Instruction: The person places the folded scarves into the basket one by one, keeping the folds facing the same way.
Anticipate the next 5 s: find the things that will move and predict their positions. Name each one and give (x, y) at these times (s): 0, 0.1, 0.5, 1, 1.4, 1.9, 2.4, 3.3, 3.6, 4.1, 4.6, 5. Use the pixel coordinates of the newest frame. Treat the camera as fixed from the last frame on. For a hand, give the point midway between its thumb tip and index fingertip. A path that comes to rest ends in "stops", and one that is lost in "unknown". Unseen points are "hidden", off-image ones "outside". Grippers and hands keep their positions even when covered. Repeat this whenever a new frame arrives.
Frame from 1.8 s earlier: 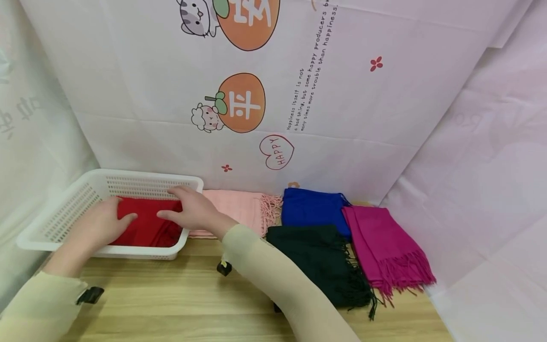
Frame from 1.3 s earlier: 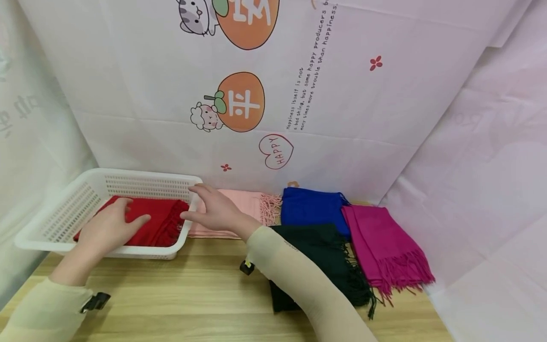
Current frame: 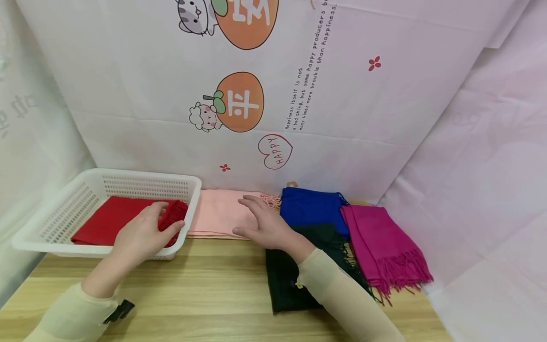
dark green folded scarf: (301, 273) (301, 273) (301, 273) (301, 273) (301, 273) (301, 273) (301, 273) (301, 273) (301, 273) (311, 270) stops
left hand: (181, 216) (183, 216) (192, 220) (205, 222) (212, 224) (229, 227) (245, 233) (279, 261) (283, 270) stops
right hand: (241, 214) (245, 216) (261, 220) (279, 221) (293, 224) (306, 228) (315, 229) (319, 232) (320, 234) (324, 234) stops

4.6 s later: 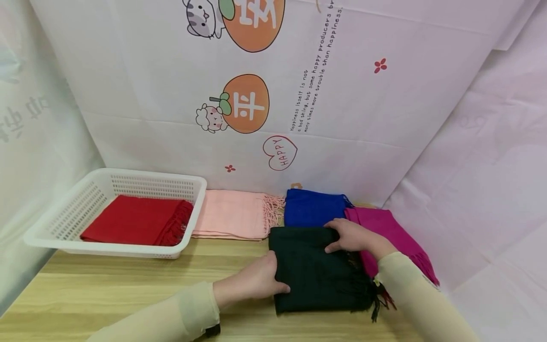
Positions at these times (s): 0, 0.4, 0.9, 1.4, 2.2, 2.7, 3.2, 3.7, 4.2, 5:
dark green folded scarf: (316, 269) (316, 269) (316, 269) (306, 272) (308, 273) (308, 275) (305, 274) (293, 272) (280, 265) (262, 252)
left hand: (287, 268) (286, 267) (283, 264) (273, 277) (279, 285) (280, 279) (277, 280) (265, 275) (252, 270) (233, 259)
right hand: (329, 238) (328, 240) (328, 240) (325, 242) (325, 242) (327, 241) (325, 242) (317, 241) (304, 235) (289, 225)

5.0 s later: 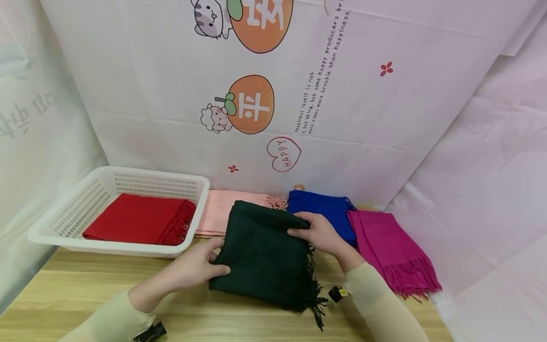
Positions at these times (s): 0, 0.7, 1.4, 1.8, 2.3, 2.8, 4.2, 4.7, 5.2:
dark green folded scarf: (266, 254) (249, 242) (231, 231) (222, 224) (209, 217) (198, 213) (167, 205) (156, 202) (145, 201)
left hand: (235, 260) (220, 249) (202, 240) (191, 234) (177, 227) (165, 220) (134, 208) (123, 206) (111, 208)
right hand: (292, 227) (278, 214) (262, 204) (254, 198) (242, 192) (232, 187) (203, 177) (190, 174) (175, 175)

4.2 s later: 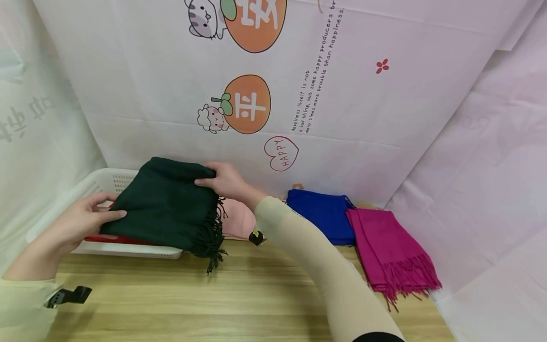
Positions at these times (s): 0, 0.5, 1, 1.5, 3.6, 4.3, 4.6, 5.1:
dark green folded scarf: (165, 205) (154, 203) (143, 203) (134, 203) (130, 213) stops
left hand: (132, 209) (121, 207) (109, 209) (94, 207) unknown
right hand: (200, 177) (187, 174) (172, 175) (165, 177) (160, 186) (173, 189) (177, 188) (188, 189)

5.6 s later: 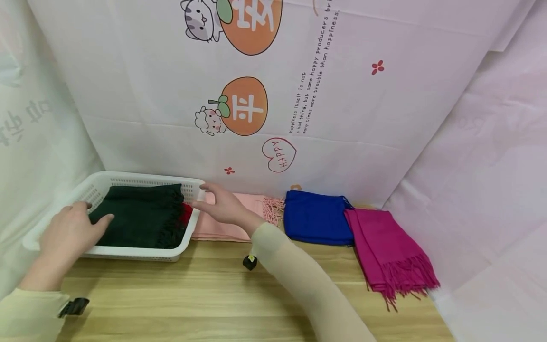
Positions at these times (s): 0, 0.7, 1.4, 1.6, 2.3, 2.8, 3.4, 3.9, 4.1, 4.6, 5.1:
left hand: (102, 212) (135, 209) (162, 213) (169, 214) (194, 215) (216, 217) (241, 223) (267, 233) (277, 236) (295, 246) (305, 250)
right hand: (202, 194) (229, 202) (256, 210) (265, 213) (292, 220) (309, 223) (328, 228) (342, 230) (346, 230) (357, 232) (361, 234)

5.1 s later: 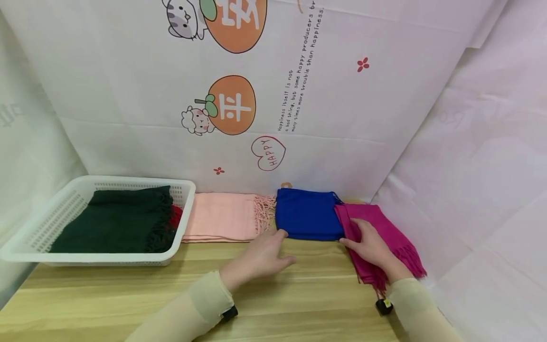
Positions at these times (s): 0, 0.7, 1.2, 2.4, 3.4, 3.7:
magenta folded scarf: (380, 240) (379, 241) (378, 240) (380, 245) (368, 264) (366, 262)
right hand: (351, 229) (351, 231) (357, 231) (365, 233) (353, 244) (361, 222)

